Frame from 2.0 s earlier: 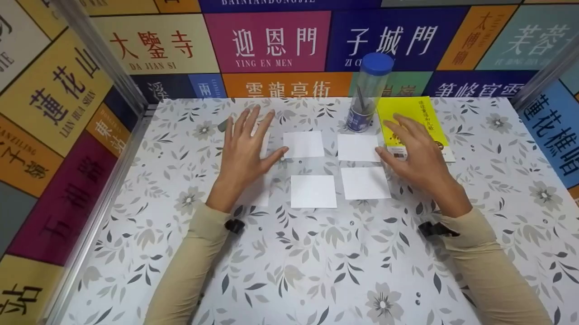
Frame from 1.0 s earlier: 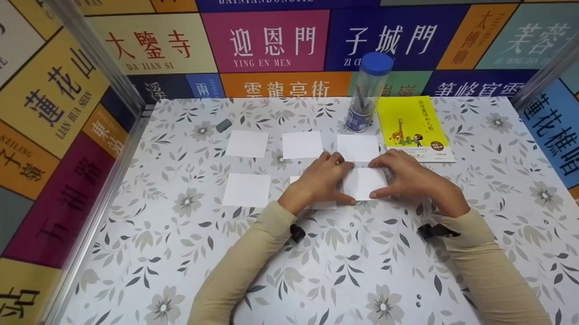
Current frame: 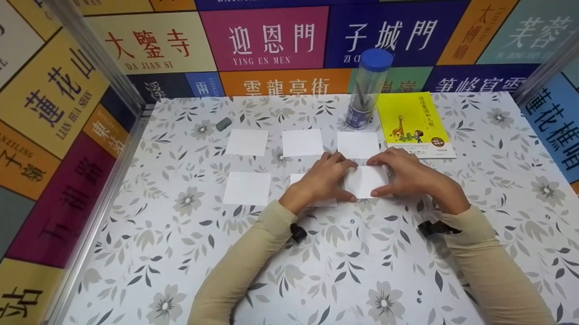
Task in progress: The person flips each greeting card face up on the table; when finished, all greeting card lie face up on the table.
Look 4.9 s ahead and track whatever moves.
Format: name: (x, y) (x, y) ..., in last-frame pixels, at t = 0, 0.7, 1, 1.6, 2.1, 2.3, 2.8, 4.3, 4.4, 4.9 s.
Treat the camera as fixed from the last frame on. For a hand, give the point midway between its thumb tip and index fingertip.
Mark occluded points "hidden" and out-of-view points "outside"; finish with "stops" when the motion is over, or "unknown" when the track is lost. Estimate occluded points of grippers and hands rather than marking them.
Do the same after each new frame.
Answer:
plum blossom greeting card: (366, 182) (367, 183) (367, 182) (371, 179) (374, 173) (372, 173) (371, 167) (368, 183) (368, 183) (363, 182)
left hand: (361, 179) (362, 178) (362, 177) (366, 171) (377, 159) (376, 159) (365, 146) (351, 168) (348, 165) (312, 168)
right hand: (376, 176) (376, 177) (376, 177) (374, 160) (378, 150) (381, 151) (381, 144) (380, 171) (380, 171) (349, 174)

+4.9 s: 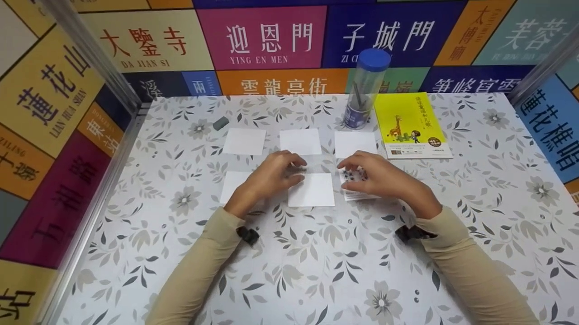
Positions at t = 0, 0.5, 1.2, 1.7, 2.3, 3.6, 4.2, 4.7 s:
left hand: (310, 168) (302, 176) (304, 178) (311, 161) (307, 154) (296, 167) (295, 173) (297, 177)
right hand: (347, 174) (324, 185) (323, 182) (318, 159) (317, 155) (323, 173) (323, 181) (324, 180)

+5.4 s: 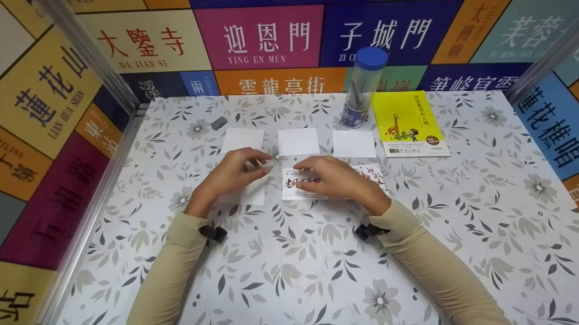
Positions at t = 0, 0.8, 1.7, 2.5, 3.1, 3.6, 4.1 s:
pink carnation greeting card: (244, 190) (236, 188) (240, 188) (235, 184) (237, 174) (238, 181) (238, 189)
left hand: (275, 162) (241, 167) (236, 181) (234, 174) (232, 157) (232, 165) (240, 173)
right hand: (302, 173) (257, 188) (255, 186) (247, 174) (241, 159) (253, 166) (251, 189)

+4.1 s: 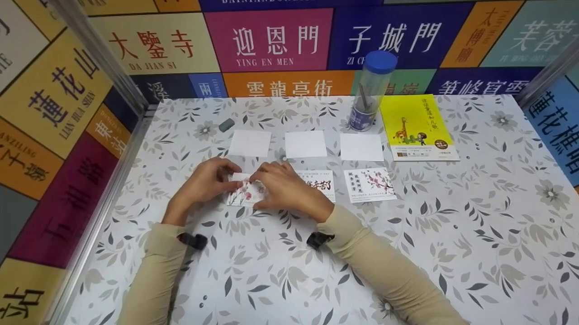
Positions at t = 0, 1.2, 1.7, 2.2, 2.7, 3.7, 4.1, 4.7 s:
red calligraphy card (桃李满天下): (362, 147) (362, 147) (362, 147) (363, 146) (363, 146) (367, 140) (367, 135) (359, 148)
left hand: (247, 175) (287, 166) (340, 145) (353, 146) (355, 140) (366, 149) (358, 146) (344, 158)
right hand: (258, 191) (343, 155) (375, 153) (376, 156) (376, 156) (382, 133) (387, 132) (377, 158)

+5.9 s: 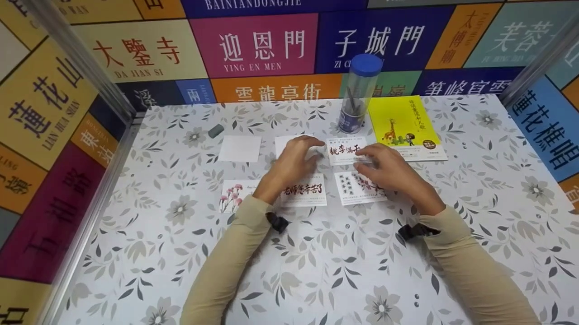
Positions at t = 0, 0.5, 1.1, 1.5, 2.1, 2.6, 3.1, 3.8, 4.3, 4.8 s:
sunflower greeting card: (288, 145) (288, 145) (294, 148) (294, 148) (294, 147) (291, 136) (306, 145) (294, 152) stops
left hand: (325, 146) (283, 144) (285, 151) (286, 148) (285, 139) (291, 128) (307, 145) (291, 154) (290, 155) (278, 143)
right hand: (360, 157) (321, 155) (316, 158) (315, 159) (312, 159) (305, 147) (313, 131) (313, 153) (312, 162) (309, 159)

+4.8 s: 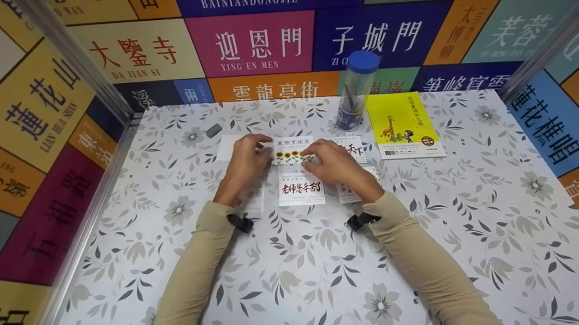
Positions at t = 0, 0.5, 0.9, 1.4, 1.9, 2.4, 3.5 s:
red calligraphy card (师恩难忘): (229, 146) (229, 146) (238, 147) (237, 145) (240, 138) (249, 141) (243, 142)
left hand: (277, 142) (230, 144) (226, 147) (231, 143) (241, 133) (252, 140) (236, 144)
right hand: (307, 157) (271, 164) (254, 167) (255, 168) (251, 143) (265, 134) (264, 138)

